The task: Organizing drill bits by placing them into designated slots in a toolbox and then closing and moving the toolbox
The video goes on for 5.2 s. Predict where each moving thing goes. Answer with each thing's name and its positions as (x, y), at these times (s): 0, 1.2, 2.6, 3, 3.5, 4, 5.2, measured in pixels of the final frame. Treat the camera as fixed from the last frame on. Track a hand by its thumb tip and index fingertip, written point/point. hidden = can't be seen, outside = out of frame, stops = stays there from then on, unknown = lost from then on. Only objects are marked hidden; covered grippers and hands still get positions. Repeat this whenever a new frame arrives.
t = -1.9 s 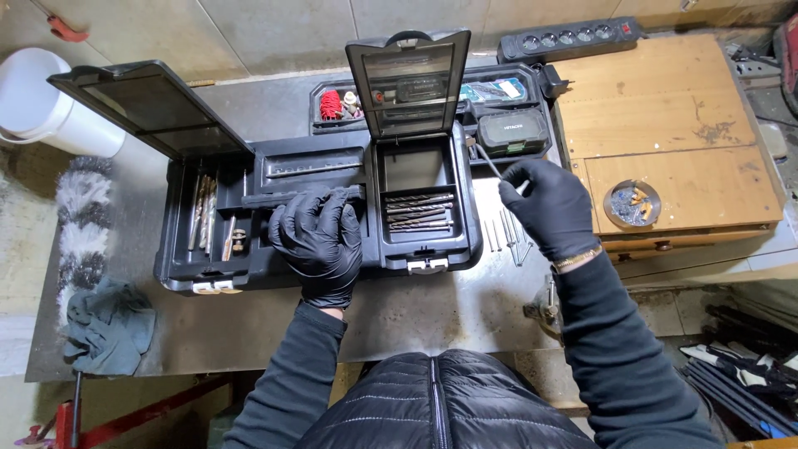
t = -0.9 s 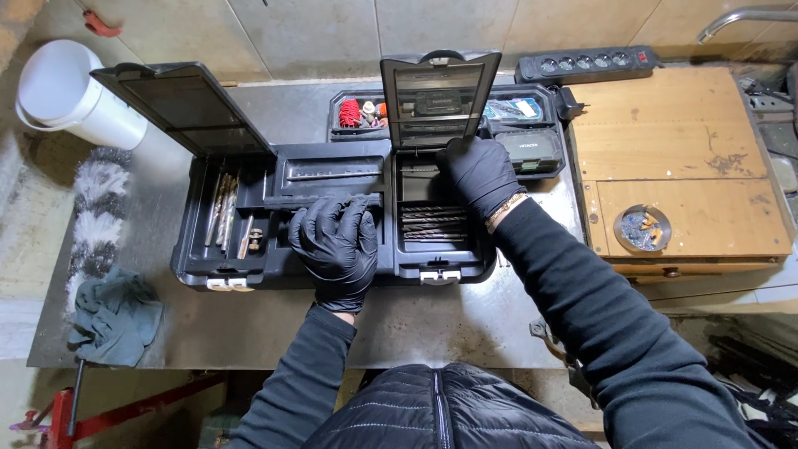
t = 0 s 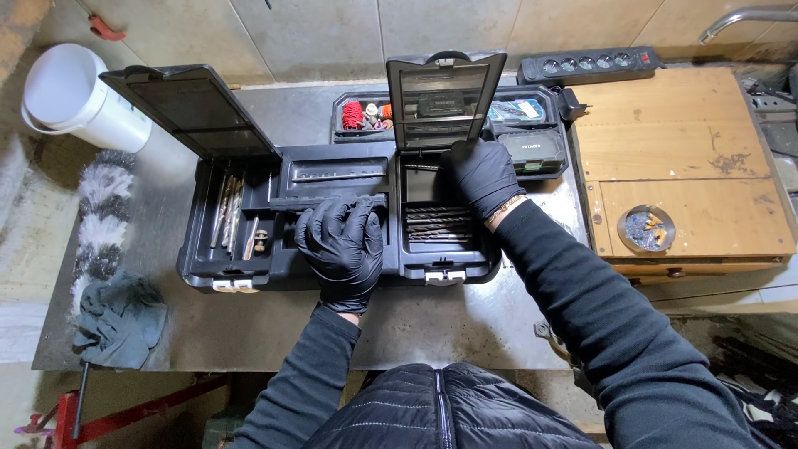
dark steel drill bit: (423, 167) (425, 176) (432, 180) stops
dark steel drill bit: (525, 238) (525, 238) (525, 238) (525, 238) (525, 238) (524, 234) (514, 165)
right hand: (454, 148)/(463, 157) (472, 162)/(471, 171) (522, 261)/(520, 259) (537, 256)/(535, 252) (531, 246)/(530, 247) (528, 245)/(531, 248) (518, 185)/(524, 184)

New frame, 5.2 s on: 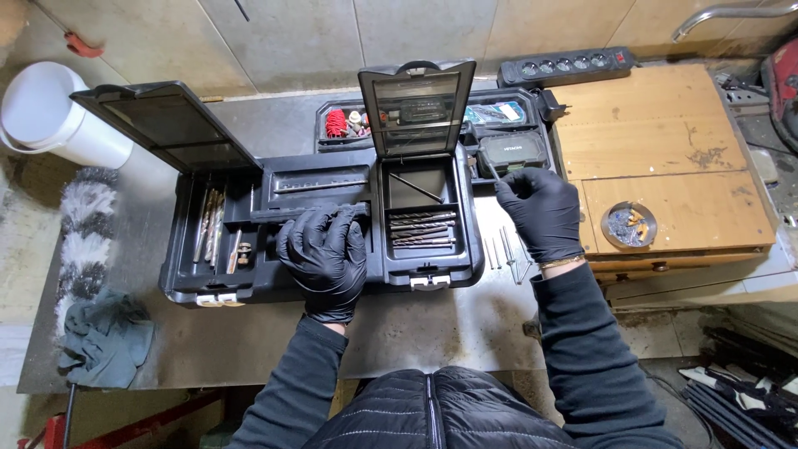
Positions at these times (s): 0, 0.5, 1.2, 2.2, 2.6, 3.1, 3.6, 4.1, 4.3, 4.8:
dark steel drill bit: (490, 167) (424, 176) (412, 179) stops
right hand: (497, 186)/(503, 185) (449, 190)/(449, 181) (446, 170)/(443, 176) (478, 178)/(480, 168) (526, 228)/(527, 223) (518, 264)/(515, 267) (506, 261)/(509, 263) (507, 262)/(507, 262) (504, 261)/(508, 261) (509, 252)/(514, 253)

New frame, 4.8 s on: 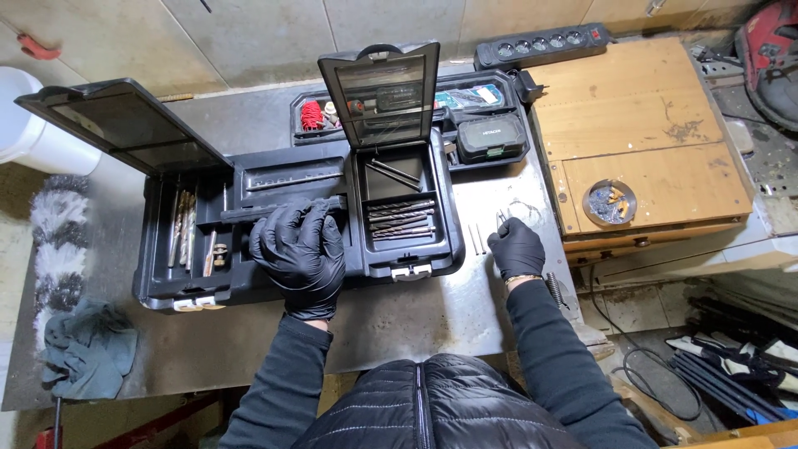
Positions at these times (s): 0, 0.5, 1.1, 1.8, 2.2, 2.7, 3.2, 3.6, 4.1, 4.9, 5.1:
dark steel drill bit: (500, 221) (497, 185) (431, 187) (392, 184) (385, 181) (382, 181) (381, 180) (387, 184) stops
right hand: (496, 238)/(500, 238) (505, 206)/(506, 201) (437, 194)/(431, 185) (414, 196)/(419, 180) (407, 193)/(414, 183) (410, 184)/(417, 182) (410, 191)/(414, 188) (454, 175)/(449, 165) (517, 216)/(519, 214) (502, 242)/(512, 242) (500, 241)/(512, 240)

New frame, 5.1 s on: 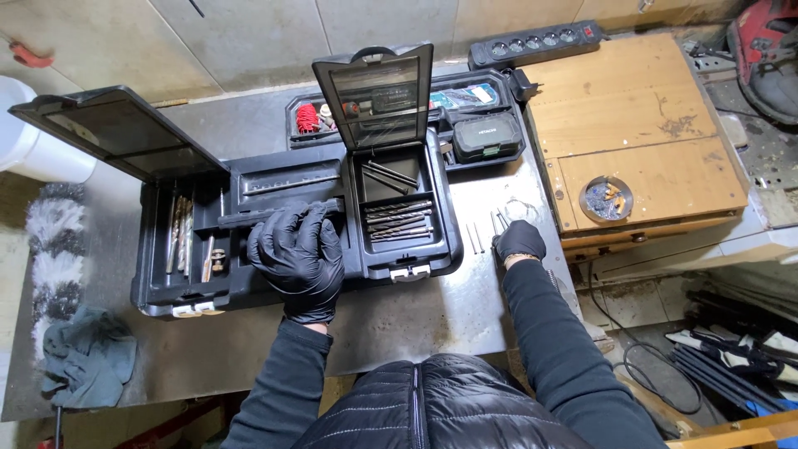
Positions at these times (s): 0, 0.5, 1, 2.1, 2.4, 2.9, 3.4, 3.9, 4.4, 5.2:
dark steel drill bit: (494, 223) (493, 199) (453, 158) (392, 174) stops
right hand: (498, 239)/(511, 238) (491, 219)/(497, 223) (468, 177)/(472, 175) (428, 155)/(426, 155) (431, 159)/(432, 162) (428, 159)/(428, 162) (432, 158)/(431, 158) (461, 172)/(455, 162) (508, 224)/(507, 220) (484, 253)/(487, 255)

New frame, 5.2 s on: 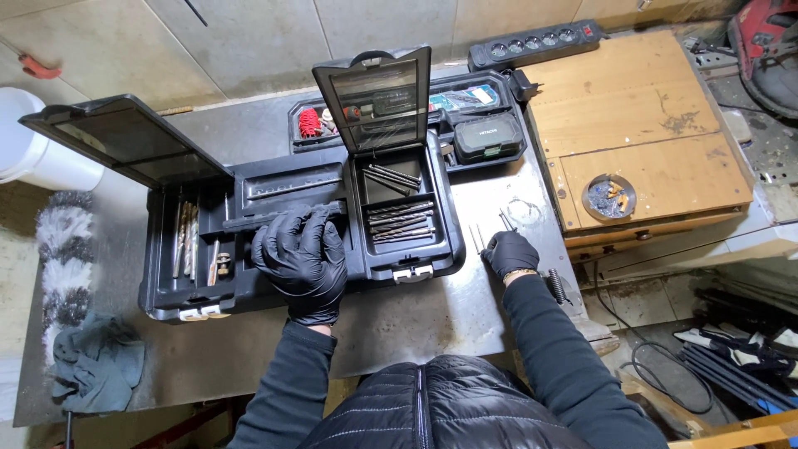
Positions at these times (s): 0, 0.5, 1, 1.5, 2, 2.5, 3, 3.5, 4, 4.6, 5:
thin steel drill bit: (481, 237) (481, 235) (488, 204) (438, 175) (386, 182) (380, 179) (384, 175) (381, 172) (382, 171) (385, 179) hidden
right hand: (486, 252)/(488, 254) (486, 251)/(489, 254) (501, 218)/(503, 213) (452, 187)/(458, 176) (400, 191)/(407, 182) (399, 192)/(418, 174) (417, 156)/(421, 161) (414, 158)/(420, 168) (415, 157)/(421, 159) (477, 182)/(481, 177) (484, 249)/(485, 252)

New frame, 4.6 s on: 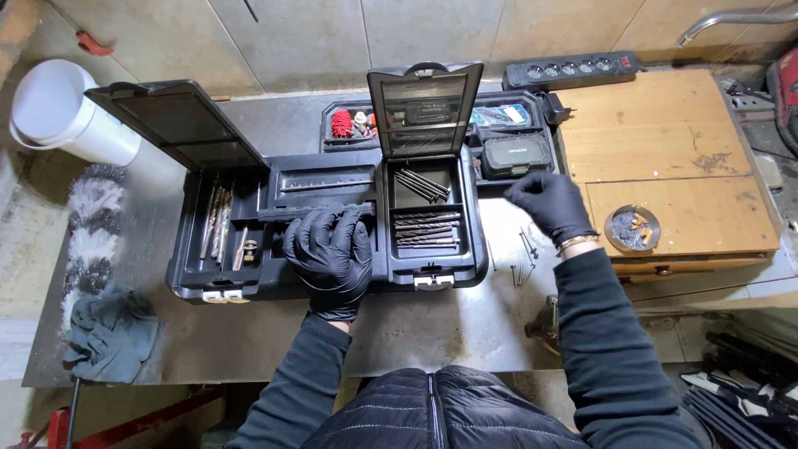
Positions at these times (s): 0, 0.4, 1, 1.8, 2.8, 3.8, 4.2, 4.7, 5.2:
thin steel drill bit: (491, 256) (491, 256) (494, 259) (519, 202) (416, 188) (410, 179) (411, 179) (421, 185) (421, 185)
right hand: (504, 195)/(508, 191) (500, 263)/(501, 266) (501, 266)/(498, 271) (537, 216)/(541, 210) (430, 200)/(434, 186) (440, 152)/(446, 166) (450, 166)/(451, 167) (487, 188)/(485, 178) (538, 250)/(540, 246)

